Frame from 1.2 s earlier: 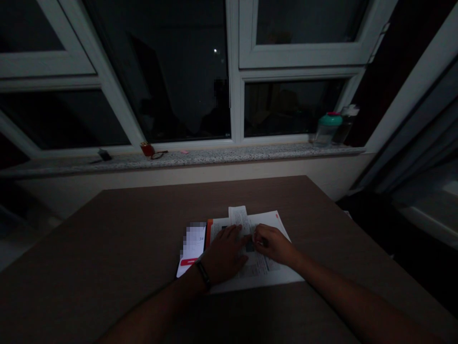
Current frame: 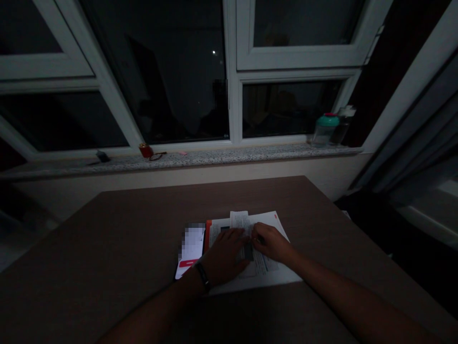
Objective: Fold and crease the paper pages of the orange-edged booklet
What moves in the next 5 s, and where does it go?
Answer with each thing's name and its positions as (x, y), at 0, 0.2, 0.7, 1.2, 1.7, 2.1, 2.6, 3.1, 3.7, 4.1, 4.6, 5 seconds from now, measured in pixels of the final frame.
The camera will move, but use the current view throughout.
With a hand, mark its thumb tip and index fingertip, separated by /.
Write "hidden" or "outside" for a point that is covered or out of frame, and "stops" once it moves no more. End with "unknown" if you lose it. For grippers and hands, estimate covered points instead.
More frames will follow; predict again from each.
folded printed paper sheet with orange edge: (242, 244) (242, 248) (242, 248) (242, 248) (234, 262) stops
right hand: (256, 240)/(254, 241) (256, 251)/(254, 252) (254, 241)/(254, 244) (255, 237)/(255, 240) (255, 251)/(254, 252) (256, 241)/(255, 244) (256, 236)/(257, 238) (258, 233)/(258, 236) (258, 234)/(258, 236) (258, 238)/(257, 239) (258, 244)/(256, 244) (258, 238)/(257, 239)

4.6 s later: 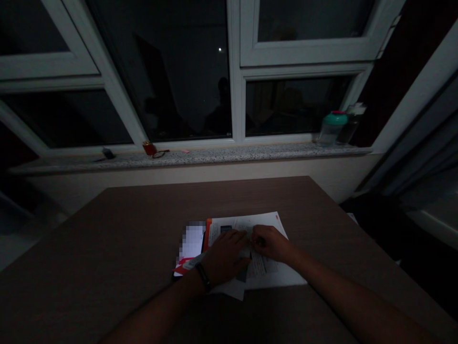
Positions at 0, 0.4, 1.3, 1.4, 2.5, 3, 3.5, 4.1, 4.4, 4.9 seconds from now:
folded printed paper sheet with orange edge: (234, 265) (234, 264) (233, 268) (233, 268) (230, 273) stops
left hand: (248, 261)/(252, 242) (248, 258)/(252, 240) (249, 260)/(252, 244) (249, 260)/(253, 245) (248, 262)/(252, 249) (248, 262)/(255, 249) (248, 263)/(256, 249) (248, 262)/(252, 251) stops
right hand: (258, 245)/(256, 245) (258, 239)/(257, 240) (257, 240)/(256, 244) (257, 235)/(256, 239) (257, 243)/(256, 246) (259, 230)/(260, 232) (256, 242)/(257, 241) (259, 232)/(259, 235) (256, 248)/(256, 251) (261, 230)/(260, 233)

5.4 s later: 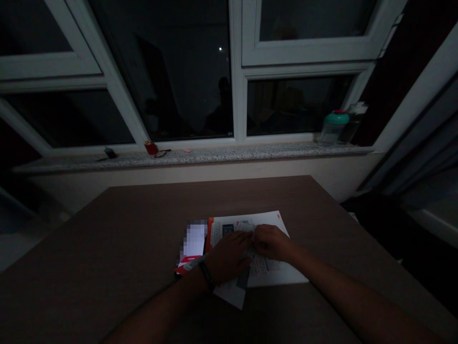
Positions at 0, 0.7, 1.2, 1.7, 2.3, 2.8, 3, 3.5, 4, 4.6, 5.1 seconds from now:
folded printed paper sheet with orange edge: (234, 268) (236, 264) (237, 261) (238, 258) (238, 257) (242, 251) (242, 250) (242, 246) (240, 243) stops
left hand: (250, 260)/(256, 243) (248, 259)/(254, 242) (249, 260)/(254, 240) (249, 259)/(254, 239) (249, 259)/(252, 245) (249, 260)/(254, 237) (249, 259)/(254, 238) (250, 256)/(252, 235) (246, 252)/(248, 233) (246, 250)/(246, 230) (245, 249)/(249, 235)
right hand: (258, 245)/(258, 249) (259, 240)/(260, 243) (260, 229)/(260, 235) (259, 254)/(258, 255) (256, 250)/(256, 248) (257, 236)/(259, 235) (256, 248)/(257, 243) stops

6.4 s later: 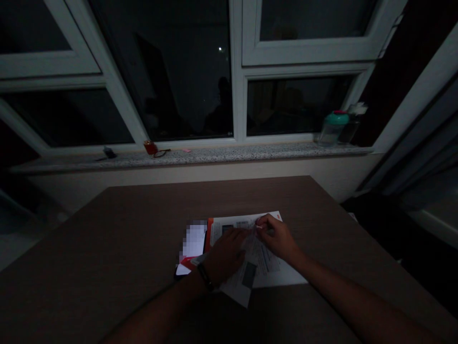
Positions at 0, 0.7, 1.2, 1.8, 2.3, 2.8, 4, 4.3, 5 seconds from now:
folded printed paper sheet with orange edge: (240, 265) (243, 266) (246, 265) (245, 258) (245, 277) (249, 290) (245, 293) stops
left hand: (242, 252)/(254, 234) (246, 246)/(251, 243) (250, 257)/(252, 248) (240, 249)/(239, 241) (240, 246)/(242, 239) (250, 255)/(244, 237) (242, 251)/(245, 241) (243, 247)/(244, 245) (242, 244)/(243, 245)
right hand: (259, 229)/(259, 228) (266, 221)/(267, 229) (270, 219)/(270, 224) (270, 225)/(267, 221) (259, 235)/(257, 227) (260, 241)/(252, 235) (257, 251)/(250, 237) (255, 245)/(251, 239) (253, 245)/(248, 243)

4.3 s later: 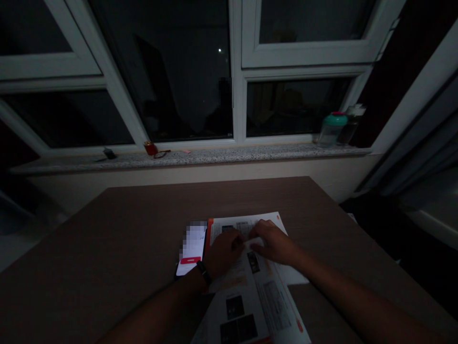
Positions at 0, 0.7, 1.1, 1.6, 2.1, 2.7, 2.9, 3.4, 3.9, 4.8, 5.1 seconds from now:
folded printed paper sheet with orange edge: (246, 294) (246, 296) (247, 297) (247, 298) (249, 297) (247, 294) (242, 292) (242, 276) (242, 267) stops
left hand: (242, 247)/(243, 245) (241, 244)/(243, 246) (241, 245)/(243, 247) (241, 246)/(242, 248) (240, 242)/(241, 244) (241, 239)/(241, 245) (240, 239)/(240, 243) (245, 255)/(251, 247) (243, 254)/(246, 233) (248, 256)/(250, 234) (247, 252)/(246, 231)
right hand: (255, 246)/(251, 240) (253, 245)/(248, 243) (252, 246)/(249, 245) (249, 247)/(249, 247) (252, 246)/(246, 242) (249, 244)/(249, 245) (251, 246)/(247, 244) (255, 234)/(250, 225) (255, 238)/(248, 230) (255, 235)/(248, 231) (252, 243)/(246, 226)

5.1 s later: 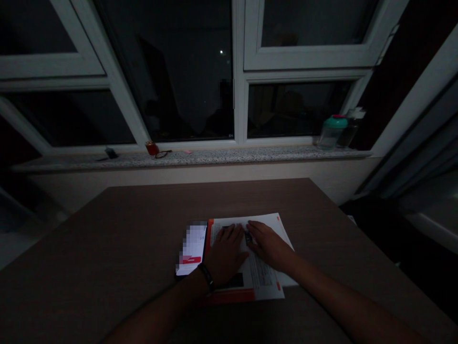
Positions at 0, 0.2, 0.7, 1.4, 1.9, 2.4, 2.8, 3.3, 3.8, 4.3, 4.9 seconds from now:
folded printed paper sheet with orange edge: (242, 267) (242, 265) (243, 265) (243, 265) (243, 265) (242, 260) (242, 259) (243, 259) (244, 259) (243, 257) (242, 253)

